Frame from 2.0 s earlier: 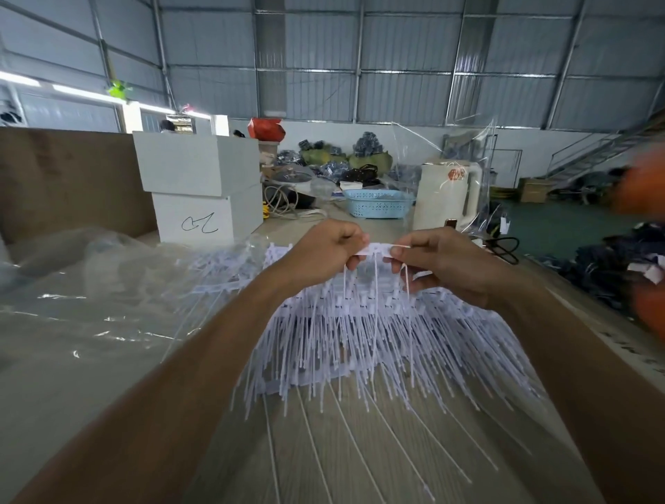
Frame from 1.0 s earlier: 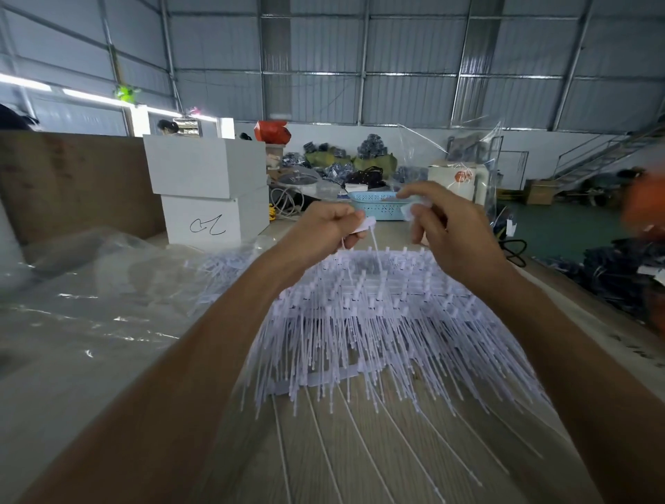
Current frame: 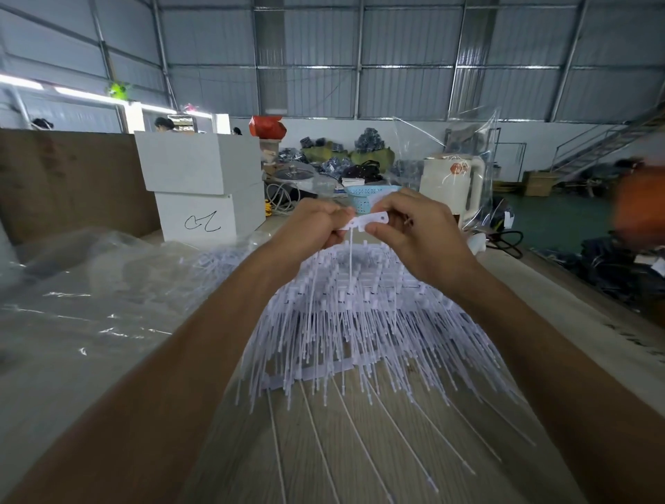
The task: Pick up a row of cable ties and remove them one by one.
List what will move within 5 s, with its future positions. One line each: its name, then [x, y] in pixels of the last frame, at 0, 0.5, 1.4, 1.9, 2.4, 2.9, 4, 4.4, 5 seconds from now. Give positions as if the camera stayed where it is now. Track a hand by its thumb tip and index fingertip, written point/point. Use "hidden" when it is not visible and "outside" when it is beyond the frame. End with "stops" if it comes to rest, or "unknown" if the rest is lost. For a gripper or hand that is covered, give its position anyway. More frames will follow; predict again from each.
row of joined white cable ties: [355, 222] [363, 212] [345, 213] [338, 225] [273, 214] [337, 225] [338, 172] [342, 158] [359, 189]
bunch of loose white cable ties: [380, 200] [385, 192] [375, 194] [374, 215] [376, 228] [394, 197] [433, 143] [437, 137] [419, 158]
left hand: [350, 212]/[348, 235] [358, 204]/[348, 229] [356, 209]/[351, 211] [359, 225]/[353, 226] [356, 228]/[351, 236] [340, 229]/[362, 212] [377, 165]/[365, 149] [383, 139]/[355, 168] [366, 166]/[332, 197]
right hand: [368, 225]/[373, 216] [378, 212]/[376, 210] [371, 211]/[365, 187] [372, 226]/[381, 256] [380, 239]/[393, 248] [400, 211]/[389, 227] [389, 172]/[378, 173] [388, 164]/[373, 165] [376, 189]/[376, 210]

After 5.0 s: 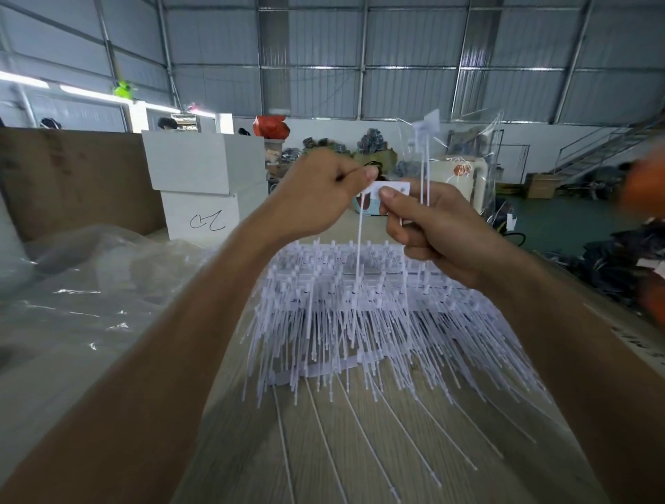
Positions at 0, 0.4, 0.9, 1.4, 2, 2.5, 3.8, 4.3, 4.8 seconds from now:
row of joined white cable ties: [366, 190] [357, 198] [348, 213] [368, 196] [250, 202] [250, 182] [266, 181] [356, 185] [348, 205]
bunch of loose white cable ties: [425, 161] [391, 172] [373, 187] [410, 167] [375, 207] [377, 201] [438, 146] [405, 167] [381, 196]
left hand: [373, 168]/[340, 198] [362, 177]/[330, 209] [338, 197]/[353, 213] [380, 171]/[378, 208] [348, 200]/[354, 201] [346, 190]/[340, 187] [374, 158]/[368, 178] [351, 163]/[347, 200] [347, 190]/[352, 205]
right hand: [382, 190]/[382, 211] [376, 203]/[373, 213] [371, 205]/[365, 212] [381, 188]/[385, 187] [387, 217]/[388, 239] [389, 205]/[390, 210] [395, 168]/[407, 191] [379, 181]/[368, 177] [389, 206]/[379, 193]

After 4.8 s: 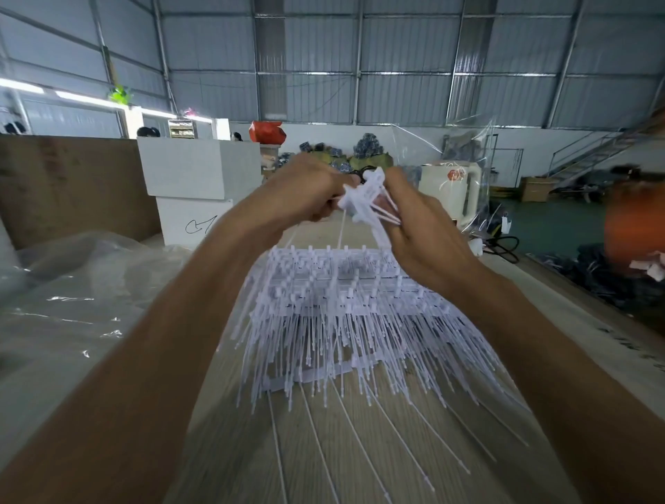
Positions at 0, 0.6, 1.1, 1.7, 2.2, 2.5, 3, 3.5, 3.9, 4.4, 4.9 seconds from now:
row of joined white cable ties: [342, 212] [231, 169] [345, 221] [347, 213] [370, 252] [373, 265] [362, 257] [361, 338] [355, 340] [374, 356] [336, 420]
bunch of loose white cable ties: [374, 203] [354, 244] [415, 161] [385, 203] [412, 226] [482, 270] [509, 251] [451, 306] [447, 313] [435, 326] [409, 334]
left hand: [341, 197]/[346, 212] [334, 201]/[320, 208] [376, 185]/[365, 196] [363, 169]/[360, 183] [377, 248]/[384, 242] [396, 280]/[396, 246] [355, 215]/[332, 253] [359, 329]/[356, 327] [357, 346]/[367, 319] [350, 357]/[364, 346] [361, 364]/[366, 356]
right hand: [382, 213]/[373, 200] [373, 227]/[360, 217] [382, 180]/[372, 192] [365, 219]/[365, 254] [396, 233]/[396, 257] [440, 272]/[443, 303] [453, 263]/[432, 275] [403, 338]/[408, 351] [398, 338]/[390, 360] [393, 360]/[404, 387] [402, 350]/[427, 382]

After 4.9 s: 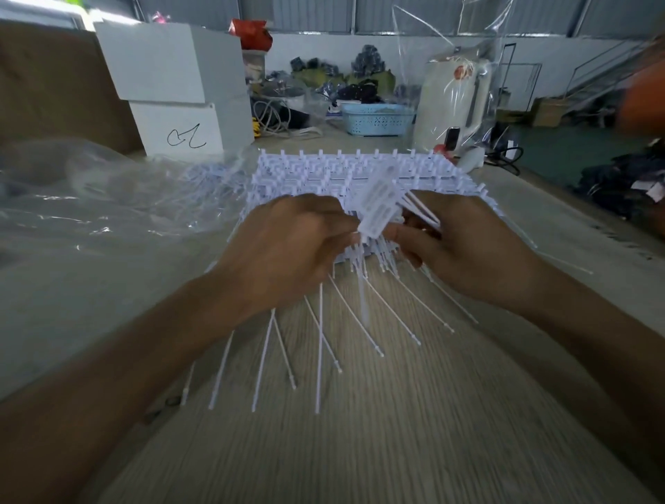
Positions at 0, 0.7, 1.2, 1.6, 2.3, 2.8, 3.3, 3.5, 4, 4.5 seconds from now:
row of joined white cable ties: [322, 286] [344, 236] [338, 252] [325, 238] [337, 238] [339, 231] [307, 259] [332, 231] [282, 281] [312, 255]
bunch of loose white cable ties: [395, 203] [411, 206] [406, 239] [537, 129] [390, 198] [406, 195] [377, 213] [392, 195] [350, 250] [397, 218]
left hand: [346, 236]/[352, 232] [364, 241]/[366, 229] [356, 265]/[374, 252] [350, 252]/[362, 232] [367, 247]/[369, 238] [351, 237]/[355, 228] [367, 253]/[361, 260] [363, 252]/[371, 225] [333, 303]/[322, 270] [329, 280]/[353, 251]
right hand: [388, 221]/[410, 247] [417, 202]/[419, 229] [418, 221]/[412, 239] [512, 153]/[512, 192] [357, 233]/[363, 275] [372, 223]/[392, 256] [383, 230]/[378, 228] [386, 214]/[399, 241] [356, 256]/[398, 287] [378, 254]/[433, 300]

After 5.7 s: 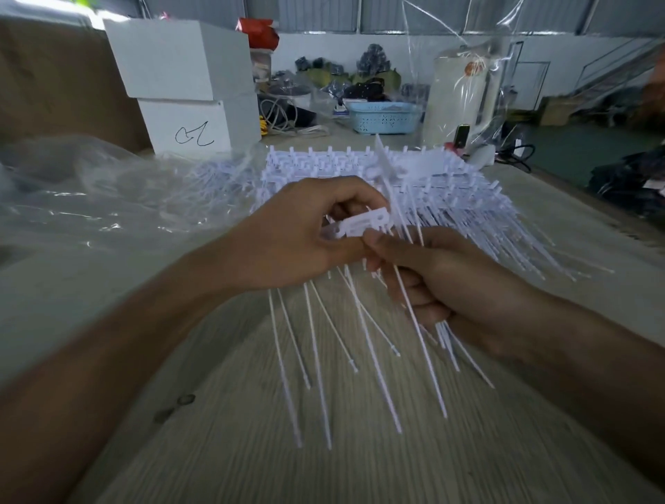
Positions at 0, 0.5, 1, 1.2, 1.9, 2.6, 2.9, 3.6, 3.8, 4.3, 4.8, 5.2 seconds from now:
row of joined white cable ties: [348, 228] [357, 217] [362, 217] [361, 215] [354, 226] [352, 247] [353, 246] [350, 234] [357, 241] [363, 220] [361, 233] [359, 241]
bunch of loose white cable ties: [409, 203] [424, 191] [437, 168] [440, 162] [434, 180] [430, 201] [434, 190] [428, 191] [408, 196] [434, 184] [412, 180] [403, 183]
left hand: [376, 244]/[386, 218] [358, 226]/[364, 204] [374, 221]/[380, 198] [373, 218]/[380, 203] [363, 250]/[372, 221] [377, 260]/[392, 237] [379, 255]/[390, 237] [380, 261]/[368, 231] [388, 251]/[378, 233] [367, 227]/[373, 205] [361, 232]/[375, 231] [354, 235]/[362, 241]
right hand: [366, 234]/[376, 268] [389, 208]/[393, 248] [403, 203]/[422, 240] [399, 208]/[416, 243] [393, 232]/[407, 258] [408, 200]/[414, 252] [411, 198]/[428, 228] [390, 212]/[386, 250] [377, 240]/[421, 266] [408, 208]/[415, 240] [401, 215]/[409, 255] [398, 222]/[417, 245]

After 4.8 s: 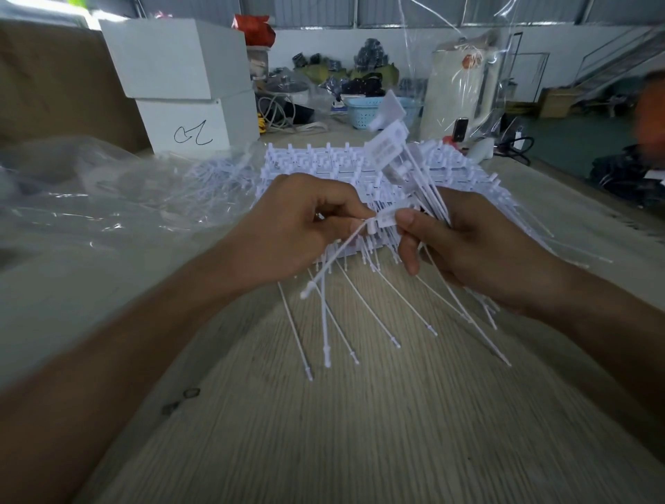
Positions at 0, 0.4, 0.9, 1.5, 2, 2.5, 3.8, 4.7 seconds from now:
row of joined white cable ties: [362, 225] [359, 233] [352, 215] [345, 217] [344, 218] [346, 221] [354, 230] [387, 207]
bunch of loose white cable ties: [410, 171] [402, 175] [411, 177] [448, 162] [458, 155] [491, 147] [500, 171] [464, 161]
left hand: [362, 225]/[375, 223] [354, 227]/[362, 233] [357, 226]/[367, 200] [368, 222]/[376, 203] [368, 225]/[375, 205] [370, 228]/[375, 208] [379, 242]/[386, 222] [373, 221]/[388, 189]
right hand: [400, 207]/[409, 246] [397, 213]/[416, 236] [400, 210]/[409, 251] [421, 182]/[415, 229] [412, 190]/[400, 199] [445, 154]/[407, 174] [440, 169]/[403, 234] [408, 200]/[426, 225]

